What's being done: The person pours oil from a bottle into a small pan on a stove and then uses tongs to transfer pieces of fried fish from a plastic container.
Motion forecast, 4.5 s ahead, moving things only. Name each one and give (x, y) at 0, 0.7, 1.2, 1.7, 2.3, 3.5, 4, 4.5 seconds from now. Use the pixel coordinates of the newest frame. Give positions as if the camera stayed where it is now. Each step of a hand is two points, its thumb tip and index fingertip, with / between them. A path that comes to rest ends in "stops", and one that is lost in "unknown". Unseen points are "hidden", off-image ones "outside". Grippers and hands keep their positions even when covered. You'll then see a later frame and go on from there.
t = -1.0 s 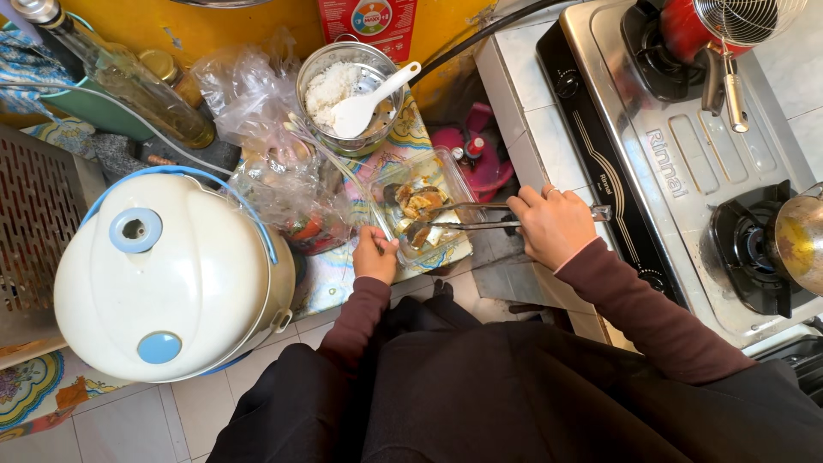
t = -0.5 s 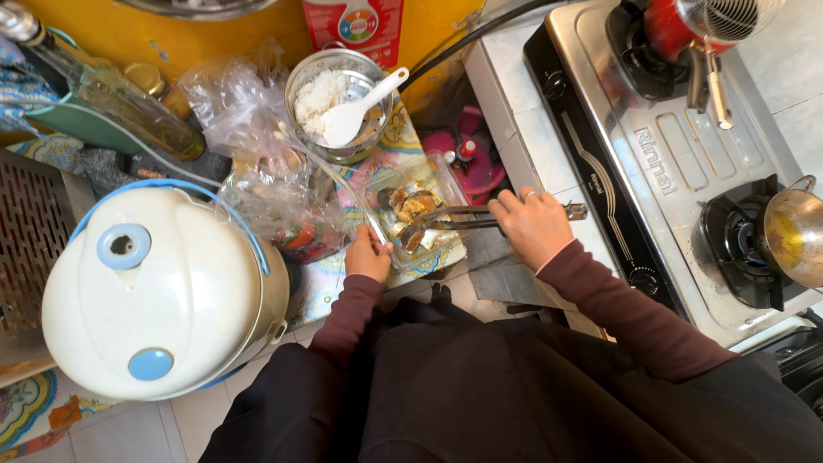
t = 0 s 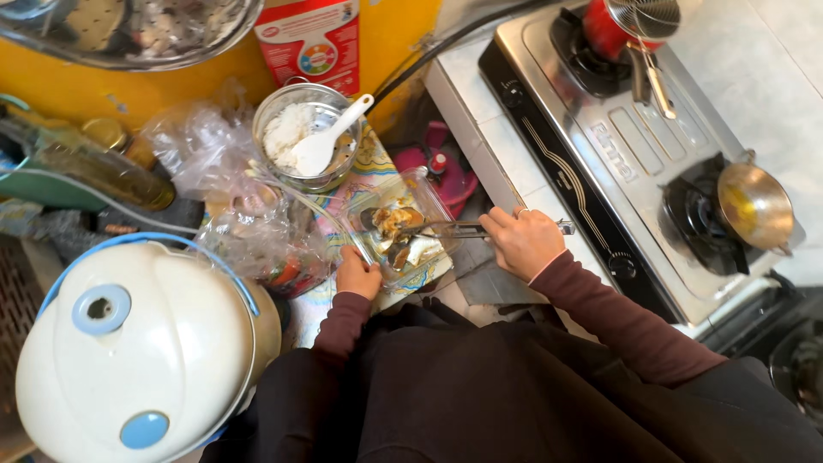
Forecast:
metal tongs: (473, 230) (493, 234) (476, 245) (464, 278) (451, 265) (470, 251) (496, 240) (463, 225)
clear plastic container: (403, 229) (412, 225) (409, 222) (416, 220) (413, 224) stops
left hand: (376, 264)/(359, 256) (401, 265)/(386, 261) (404, 262)/(396, 262) (401, 262)/(398, 261) (395, 263)/(391, 265) (394, 260)/(391, 263) (388, 254)/(386, 258) (387, 256)/(384, 261)
right hand: (493, 240)/(491, 226) (505, 252)/(512, 238) (479, 267)/(495, 245) (467, 297)/(484, 292) (461, 280)/(475, 273) (500, 276)/(510, 265) (496, 257)/(508, 241) (468, 240)/(494, 239)

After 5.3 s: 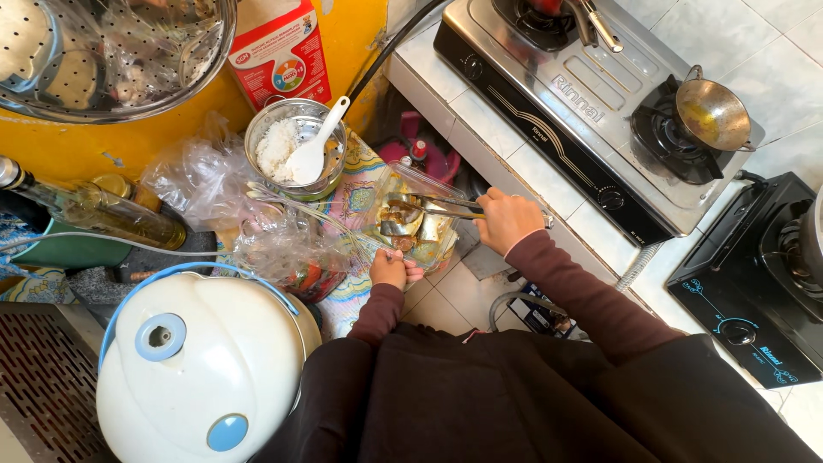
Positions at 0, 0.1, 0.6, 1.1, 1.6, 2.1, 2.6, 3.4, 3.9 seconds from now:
metal tongs: (469, 210) (472, 208) (514, 194) (503, 220) (518, 234) (548, 255) (698, 327) (797, 337) (806, 305)
left hand: (400, 252)/(399, 256) (399, 253)/(397, 256) (398, 252)/(396, 254) (397, 249)/(395, 254) (385, 248)/(384, 251) (410, 263)/(407, 279) (525, 303)/(517, 308) (593, 285)/(585, 287) (636, 242)/(621, 248)
right hand: (475, 223)/(485, 209) (480, 222)/(489, 207) (514, 209)/(522, 189) (505, 233)/(515, 219) (515, 250)/(525, 231) (558, 278)/(573, 262) (705, 355)/(717, 345) (808, 362)/(815, 355) (814, 328)/(820, 326)

